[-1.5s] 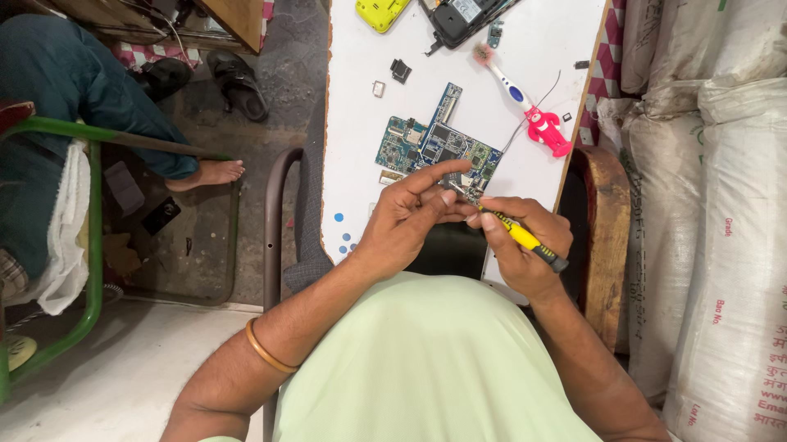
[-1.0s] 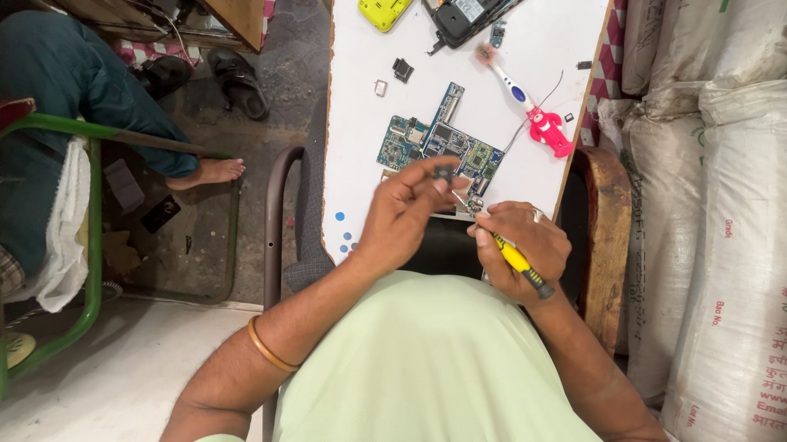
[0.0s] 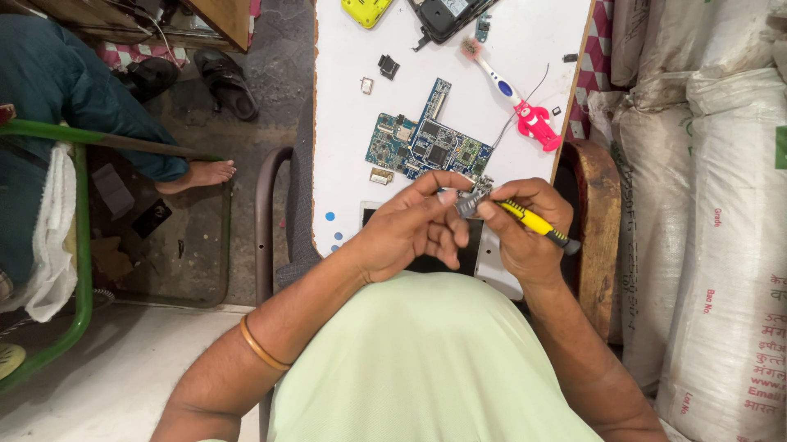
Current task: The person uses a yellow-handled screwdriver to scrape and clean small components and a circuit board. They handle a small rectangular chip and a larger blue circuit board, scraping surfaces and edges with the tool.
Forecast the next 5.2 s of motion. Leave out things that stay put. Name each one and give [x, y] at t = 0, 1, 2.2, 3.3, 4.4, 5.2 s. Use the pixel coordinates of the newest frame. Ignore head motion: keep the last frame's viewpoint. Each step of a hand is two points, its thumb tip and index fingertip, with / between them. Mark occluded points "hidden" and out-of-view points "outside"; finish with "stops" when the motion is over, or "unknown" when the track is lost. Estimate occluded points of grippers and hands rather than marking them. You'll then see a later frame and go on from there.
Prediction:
yellow-handled screwdriver: [530, 219] [518, 222] [513, 235] [510, 236] [528, 220] [526, 220]
left hand: [446, 195]/[467, 190] [455, 205]/[456, 207] [456, 210]/[458, 201] [451, 211]/[452, 204] [449, 196]/[461, 200] [451, 205]/[457, 194]
right hand: [485, 203]/[496, 191] [479, 204]/[487, 190] [478, 208]/[486, 200] [473, 212]/[481, 200] [485, 200]/[501, 184] [487, 204]/[498, 186]

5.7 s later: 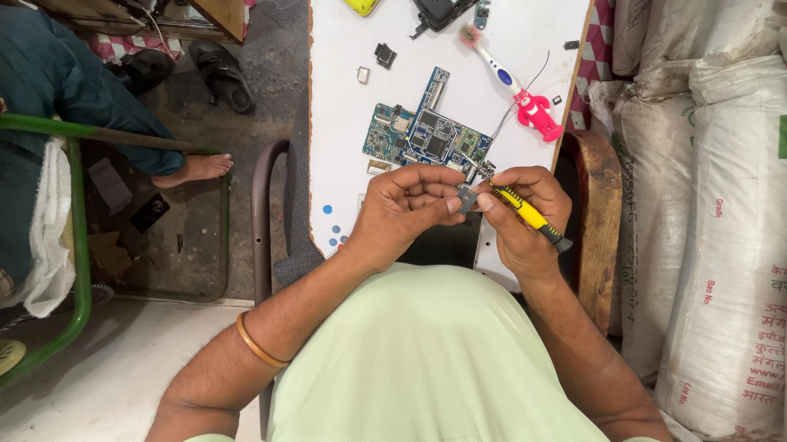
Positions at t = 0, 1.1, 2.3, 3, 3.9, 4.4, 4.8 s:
yellow-handled screwdriver: [528, 212] [503, 232] [498, 239] stops
gray rectangular chip: [466, 198] [443, 177] [443, 175] [443, 180] [441, 178] stops
left hand: [450, 203]/[458, 178] [437, 186]/[441, 168] [437, 183]/[439, 167] [442, 189]/[445, 156] [440, 186]/[443, 168] stops
right hand: [486, 199]/[499, 179] [470, 205]/[467, 193] [467, 211]/[468, 201] stops

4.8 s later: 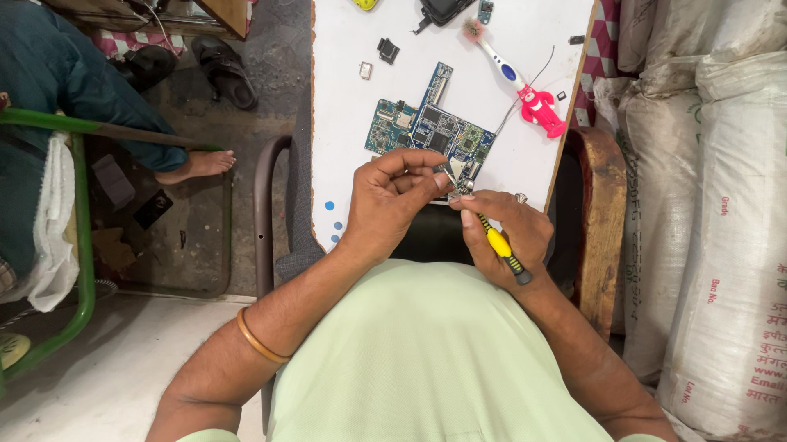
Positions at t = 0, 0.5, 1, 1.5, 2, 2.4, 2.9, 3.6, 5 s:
yellow-handled screwdriver: [496, 239] [497, 237] [496, 237] [495, 238] [496, 235] [501, 236] [498, 235] [498, 233] [513, 222]
gray rectangular chip: [441, 172] [444, 174] [444, 175] [443, 173] [444, 175] [442, 171] [444, 174] [444, 174] [455, 185]
left hand: [443, 182]/[445, 163] [445, 182]/[447, 164] [443, 185]/[448, 167] [443, 181]/[446, 164] [444, 185]/[446, 167] [441, 181]/[443, 162] [444, 184]/[446, 165] [444, 183]/[446, 165] [444, 196]/[442, 197]
right hand: [467, 209]/[466, 199] [469, 207]/[469, 197] [466, 207]/[468, 197] [465, 209]/[467, 199] [467, 206]/[465, 196] [471, 207]/[471, 197] [466, 209]/[467, 197] [469, 205]/[467, 195] [482, 197]/[487, 182]

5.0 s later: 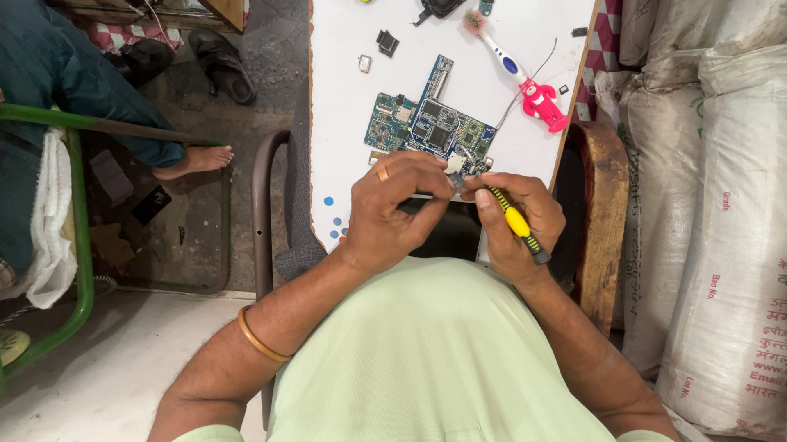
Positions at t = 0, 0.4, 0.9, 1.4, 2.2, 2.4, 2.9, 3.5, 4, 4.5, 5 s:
yellow-handled screwdriver: [514, 219] [515, 220] [522, 214] [517, 207] [517, 206] [518, 206] [505, 242] [500, 240] [533, 232] [521, 230] [529, 223]
gray rectangular chip: [455, 182] [461, 193] [463, 188] [463, 183] [462, 181] [463, 180] [472, 193] [461, 186] [456, 186] [450, 185] [450, 175]
left hand: [444, 192]/[443, 194] [446, 208]/[441, 223] [444, 204]/[438, 220] [450, 188]/[447, 172] [444, 179]/[445, 170] [444, 180]/[447, 167] [457, 200]/[461, 178] [451, 200]/[463, 161] [445, 198]/[447, 158] [438, 181]/[455, 150] [440, 183]/[450, 136]
right hand: [482, 193]/[488, 178] [482, 195]/[492, 179] [471, 201]/[490, 179] [470, 193]/[483, 173] [473, 190]/[481, 172] [472, 189]/[483, 172] [472, 196]/[489, 196] [467, 199]/[491, 192] [500, 210]/[493, 199] [485, 207]/[482, 196] [494, 198]/[489, 189]

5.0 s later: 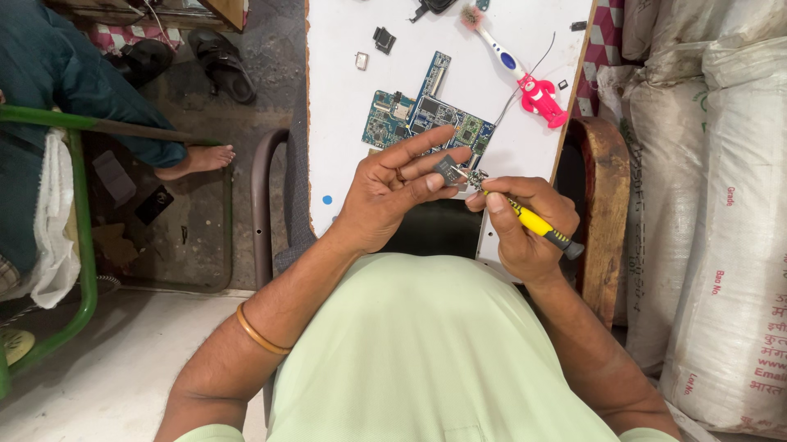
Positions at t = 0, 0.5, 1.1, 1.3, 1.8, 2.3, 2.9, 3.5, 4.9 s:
yellow-handled screwdriver: [529, 219] [527, 223] [499, 231] [493, 231] [507, 215] [509, 208] [541, 201] [552, 190] [543, 197]
gray rectangular chip: [449, 171] [451, 173] [446, 169] [443, 170] [444, 176] [453, 201] [486, 184] [502, 169] [493, 174]
small silver square card socket: [362, 60] [362, 60] [362, 60] [362, 60] [362, 60] [362, 60] [362, 60] [362, 60] [370, 37]
left hand: [439, 179]/[449, 132] [437, 176]/[458, 148] [437, 175]/[455, 142] [435, 175]/[453, 144] [431, 177]/[434, 131] [443, 191]/[445, 137] [380, 150]/[373, 125] [351, 152]/[348, 138] [379, 54]/[370, 18]
right hand: [493, 193]/[489, 185] [492, 196]/[488, 186] [469, 197]/[470, 193] [462, 197]/[468, 191] [473, 187]/[478, 175] [463, 204]/[474, 179] [496, 189]/[514, 169] [511, 175]/[530, 157] [502, 181]/[519, 164]

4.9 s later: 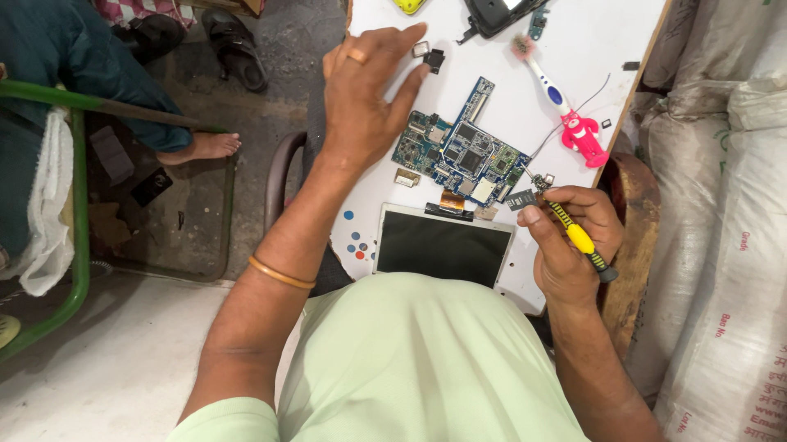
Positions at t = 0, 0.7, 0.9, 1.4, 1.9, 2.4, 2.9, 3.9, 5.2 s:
yellow-handled screwdriver: [575, 235] [588, 166] [591, 205] [575, 211] [527, 230] stops
gray rectangular chip: [521, 199] [510, 81] stops
silver and gold metal connector: [407, 178] [404, 172] [403, 175] [405, 177] [447, 192] [466, 210] [468, 213] [464, 209] [464, 207]
left hand: [426, 66]/[424, 28] [407, 184]/[402, 167] [409, 185]/[403, 171] [411, 185]/[400, 171] [440, 204]/[433, 196] [454, 210]/[455, 196] [464, 219]/[462, 198] [452, 210]/[440, 199] [449, 200]/[455, 202]
right hand: [534, 212]/[555, 197] [545, 131]/[565, 117] [552, 167]/[564, 162] [542, 178]/[552, 170] [489, 209]/[485, 198] [480, 212]/[490, 199] [479, 216]/[498, 205] [487, 217]/[500, 200] [479, 214]/[499, 197]

